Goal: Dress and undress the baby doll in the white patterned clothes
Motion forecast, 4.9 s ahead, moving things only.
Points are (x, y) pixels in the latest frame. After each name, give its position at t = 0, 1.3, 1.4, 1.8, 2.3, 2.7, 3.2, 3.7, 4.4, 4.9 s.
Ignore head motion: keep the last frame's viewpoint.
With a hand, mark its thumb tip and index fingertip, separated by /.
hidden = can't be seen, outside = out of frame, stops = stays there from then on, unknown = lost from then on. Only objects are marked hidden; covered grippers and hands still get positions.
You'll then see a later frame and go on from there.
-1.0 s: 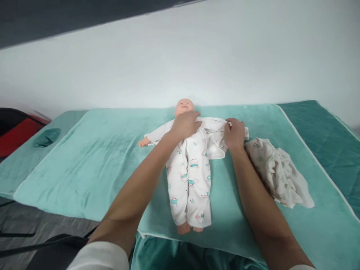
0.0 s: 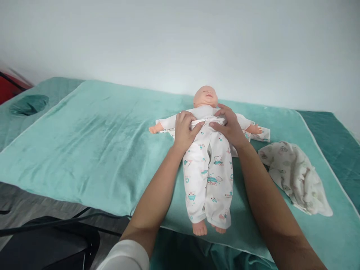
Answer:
white baby pants with teal print: (208, 171) (208, 181) (207, 182) (207, 179) (207, 167) (206, 168) (205, 171) (206, 174) (206, 177) (205, 185)
left hand: (203, 122)/(196, 124) (193, 152)/(188, 158) (193, 158)/(188, 165) (197, 161)/(189, 146) (197, 144)/(191, 131) (194, 147)/(190, 146) (192, 152)/(189, 151) (190, 151)/(189, 151) (198, 177)/(191, 173) (193, 181)/(188, 184)

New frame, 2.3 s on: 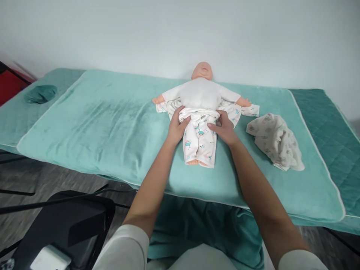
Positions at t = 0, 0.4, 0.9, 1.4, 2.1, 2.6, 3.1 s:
white baby pants with teal print: (200, 138) (199, 139) (198, 141) (199, 144) (199, 147) (198, 151) (191, 179)
left hand: (190, 118)/(185, 108) (188, 121)/(185, 121) (186, 125)/(184, 126) (185, 125)/(184, 126) (192, 146)/(186, 143) (188, 149)/(183, 151) (175, 176)/(179, 153)
right hand: (207, 124)/(213, 115) (206, 124)/(216, 117) (208, 122)/(215, 124) (204, 138)/(211, 138) (206, 141)/(213, 144) (201, 168)/(208, 154) (228, 201)/(217, 180)

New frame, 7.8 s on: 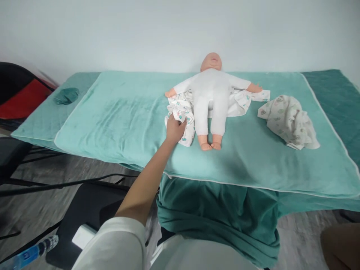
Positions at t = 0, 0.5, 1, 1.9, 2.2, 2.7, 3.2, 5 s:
baby doll: (211, 92) (211, 92) (211, 92) (211, 91) (215, 80) (156, 91) hidden (146, 85)
white baby pants with teal print: (182, 121) (180, 121) (183, 127) (183, 127) (183, 127) (183, 127) (183, 127) (213, 131)
white baby shirt with teal print: (237, 103) (237, 103) (237, 103) (237, 103) (237, 103) (237, 103) (237, 103) (207, 144)
left hand: (185, 119)/(185, 115) (184, 118)/(184, 116) (192, 111)/(187, 99) (210, 84)/(202, 92) (213, 74)/(203, 80) unknown

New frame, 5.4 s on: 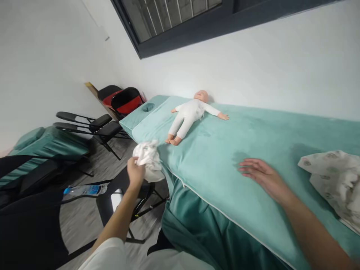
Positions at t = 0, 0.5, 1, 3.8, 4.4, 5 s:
white baby pants with teal print: (147, 157) (130, 188) (130, 191) (150, 171) stops
white baby shirt with teal print: (150, 167) (128, 194) (127, 196) hidden (137, 180) (137, 180)
cream patterned baby shirt: (336, 180) (336, 180) (336, 180) (336, 180) (295, 155) (255, 147)
left hand: (144, 163)/(140, 160) (133, 191)/(132, 186) (132, 191)/(131, 187) (209, 217)/(208, 223) (256, 145)/(257, 144) (244, 140)/(247, 139)
right hand: (245, 170)/(241, 165) (252, 168)/(248, 166) (250, 168)/(248, 166) outside (283, 167)/(287, 164) (265, 150)/(274, 142)

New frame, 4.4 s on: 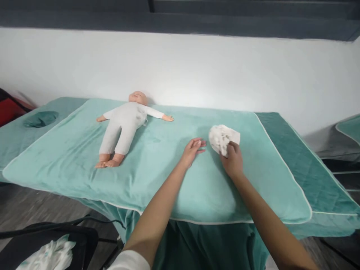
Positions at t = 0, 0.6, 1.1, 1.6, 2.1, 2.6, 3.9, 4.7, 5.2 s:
cream patterned baby shirt: (223, 140) (200, 139) (200, 148) (206, 145) (206, 146) (202, 146) (208, 167) (208, 138) (200, 156)
left hand: (202, 141)/(202, 140) (192, 139)/(194, 137) (198, 146)/(200, 147) (189, 139)/(192, 137) (199, 144)/(200, 142) (191, 138)/(195, 136) (213, 133)/(217, 135) (178, 115)/(182, 110) (170, 130)/(167, 132)
right hand: (221, 152)/(222, 149) (208, 142)/(211, 134) (201, 148)/(205, 142) (222, 138)/(220, 131) (211, 145)/(217, 135) unknown

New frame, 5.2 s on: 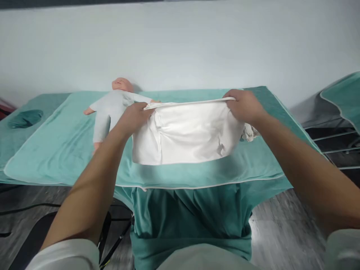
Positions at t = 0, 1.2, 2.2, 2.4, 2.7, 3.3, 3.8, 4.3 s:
cream patterned baby shirt: (187, 131) (186, 123) (186, 124) (186, 125) (186, 124) (187, 125) (187, 124) (189, 124)
left hand: (155, 109)/(153, 113) (175, 113)/(169, 106) (179, 115)/(173, 110) (179, 116)/(173, 111) (179, 117)/(174, 113) stops
right hand: (229, 102)/(222, 102) (194, 113)/(200, 102) (187, 114)/(187, 111) (183, 117)/(185, 111) (183, 121)/(185, 114) (217, 114)/(218, 114) (217, 119)/(219, 122) (229, 107)/(229, 107)

